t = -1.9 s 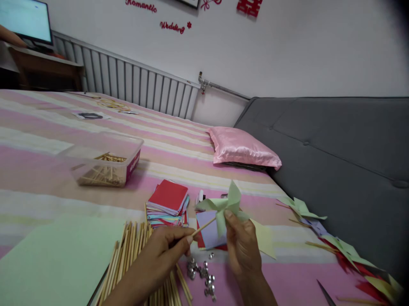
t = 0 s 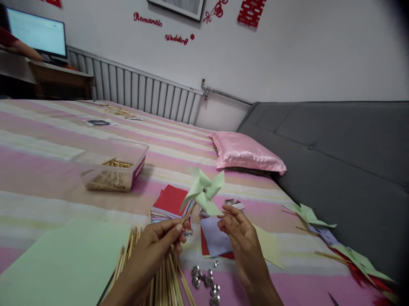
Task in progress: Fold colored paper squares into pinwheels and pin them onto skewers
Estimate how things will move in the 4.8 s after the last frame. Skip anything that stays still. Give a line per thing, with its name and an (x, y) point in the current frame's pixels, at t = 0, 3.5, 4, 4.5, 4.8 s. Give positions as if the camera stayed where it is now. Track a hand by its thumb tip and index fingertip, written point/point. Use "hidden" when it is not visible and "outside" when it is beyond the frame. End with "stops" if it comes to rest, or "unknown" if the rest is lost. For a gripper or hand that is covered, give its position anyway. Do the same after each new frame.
green paper pinwheel on a skewer: (204, 191) (311, 215) stops
yellow paper square: (268, 247) (268, 247) (262, 233) (270, 220) (264, 189)
right hand: (225, 217)/(225, 207) (299, 203)/(296, 203) (259, 228)/(272, 224) (278, 211)/(281, 206) (270, 206)/(269, 201)

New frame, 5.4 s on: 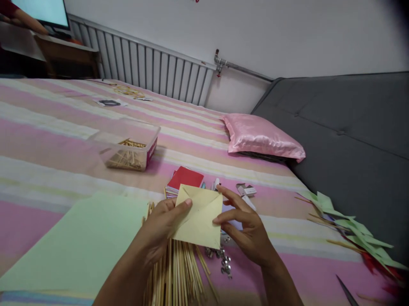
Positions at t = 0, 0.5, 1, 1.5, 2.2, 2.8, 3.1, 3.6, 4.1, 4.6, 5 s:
yellow paper square: (199, 216) (204, 216) (211, 219) (212, 223) (213, 226) (212, 219) (213, 220) (201, 212) (196, 209) (204, 209) (207, 208)
left hand: (199, 201)/(203, 201) (204, 200)/(209, 201) (209, 204)/(217, 209) (220, 214)/(221, 213) (221, 225)/(219, 213) (219, 215)/(209, 201) (218, 217)/(208, 202) (206, 206)/(197, 196) (198, 204)/(196, 196) (205, 205)/(190, 191) (210, 205)/(196, 193)
right hand: (220, 221)/(214, 223) (223, 230)/(215, 230) (218, 225)/(220, 229) (217, 223)/(220, 229) (217, 226)/(220, 231) (224, 215)/(234, 186) (223, 214)/(232, 187) (236, 209)/(240, 193) (209, 233)/(202, 227) (210, 217)/(211, 221) (213, 213)/(215, 219)

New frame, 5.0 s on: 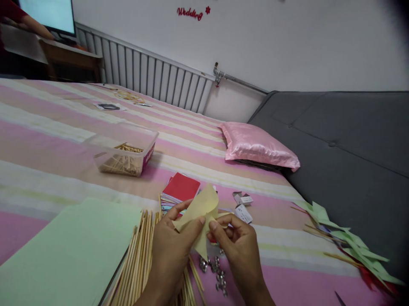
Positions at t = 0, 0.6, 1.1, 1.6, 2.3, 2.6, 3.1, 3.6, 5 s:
yellow paper square: (204, 218) (205, 218) (208, 220) (216, 234) (208, 230) (208, 231) (196, 218) (197, 218) (207, 217)
left hand: (207, 214)/(193, 201) (207, 214)/(197, 203) (211, 216)/(200, 202) (220, 224)/(220, 225) (214, 226)/(213, 221) (213, 226)/(214, 220) (198, 213)/(198, 207) (200, 215)/(202, 206) (212, 214)/(211, 208)
right hand: (210, 223)/(212, 230) (211, 224)/(221, 223) (215, 218)/(227, 198) (225, 226)/(224, 199) (216, 224)/(223, 197) (220, 217)/(226, 197) (236, 215)/(239, 204) (204, 240)/(199, 234) (218, 220)/(228, 204)

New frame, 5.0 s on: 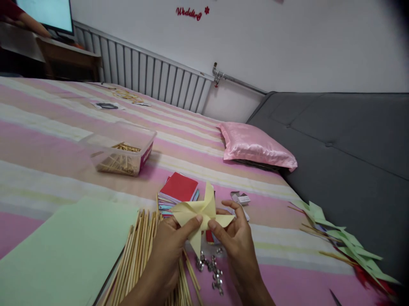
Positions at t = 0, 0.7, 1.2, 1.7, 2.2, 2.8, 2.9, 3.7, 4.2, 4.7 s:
yellow paper square: (203, 217) (213, 239) (212, 237) (206, 231) (195, 221) (200, 216) (201, 216) (206, 214) (204, 215) (186, 203)
left hand: (208, 213)/(207, 208) (221, 236)/(214, 234) (217, 238)/(209, 237) (211, 228)/(203, 230) (197, 212)/(196, 215) (203, 215)/(200, 217) (205, 216)/(201, 217) (211, 221)/(206, 211) (209, 223)/(205, 215) (189, 208)/(186, 202)
right hand: (213, 219)/(224, 204) (217, 236)/(219, 201) (214, 235)/(220, 197) (227, 212)/(234, 195) (201, 247)/(193, 236) (206, 225)/(205, 229) (205, 223)/(205, 228) (208, 222)/(210, 230) (205, 225)/(205, 229) (240, 221)/(238, 219)

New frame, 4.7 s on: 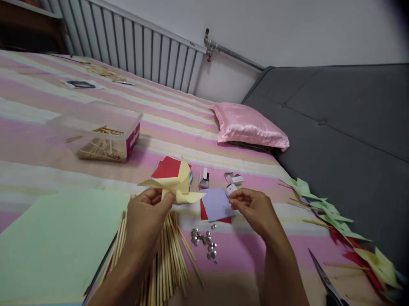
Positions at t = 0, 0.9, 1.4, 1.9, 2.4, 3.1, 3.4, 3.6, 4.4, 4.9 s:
yellow paper square: (176, 187) (177, 188) (175, 188) (176, 188) (175, 187) (174, 187) (174, 187) (174, 187) (190, 195) (197, 195)
pile of silver thumbtacks: (205, 241) (205, 239) (201, 237) (197, 235) (194, 238) stops
single silver thumbtack: hidden hidden hidden hidden (205, 224) (194, 213) (195, 211) (195, 211) (212, 207) (199, 209)
left hand: (179, 192)/(175, 185) (180, 191)/(178, 186) (179, 190)/(176, 185) (178, 190)/(176, 186) (178, 191)/(177, 183) (177, 189)/(176, 185) (176, 189)/(176, 184) (176, 189)/(176, 183) (191, 198)/(190, 197) (201, 208)/(197, 212)
right hand: (231, 200)/(230, 198) (214, 240)/(204, 227) (211, 250)/(208, 240) (207, 257)/(210, 247) (211, 224)/(204, 224) (197, 211)/(192, 214) (200, 209)/(193, 209) (201, 213)/(193, 210) (216, 207)/(216, 206) (203, 209)/(200, 210)

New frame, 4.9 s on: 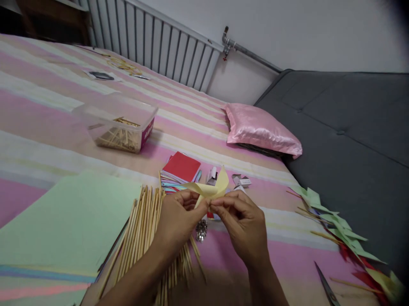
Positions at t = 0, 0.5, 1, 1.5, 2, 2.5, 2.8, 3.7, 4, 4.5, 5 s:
yellow paper square: (210, 190) (210, 191) (213, 194) (218, 200) (219, 201) (219, 201) (222, 203) (229, 201) (229, 201) (232, 202) (260, 207)
wooden skewer: hidden hidden hidden hidden hidden hidden hidden hidden (192, 241) (190, 239) (209, 204)
left hand: (213, 204)/(208, 207) (213, 203)/(210, 206) (214, 205)/(214, 198) (214, 205)/(215, 206) (216, 209)/(220, 201) (216, 210)/(218, 207) (207, 210)/(211, 207) (170, 227)/(181, 237) (170, 229)/(184, 239) (180, 224)/(188, 231) (192, 205)/(196, 205)
right hand: (214, 205)/(212, 205) (214, 202)/(213, 205) (213, 202)/(229, 200) (213, 206)/(212, 203) (216, 206)/(213, 200) (217, 203)/(216, 205) (219, 204)/(218, 201) (227, 201)/(225, 196) (226, 202)/(225, 197) (230, 203)/(229, 199) (265, 209)/(261, 208)

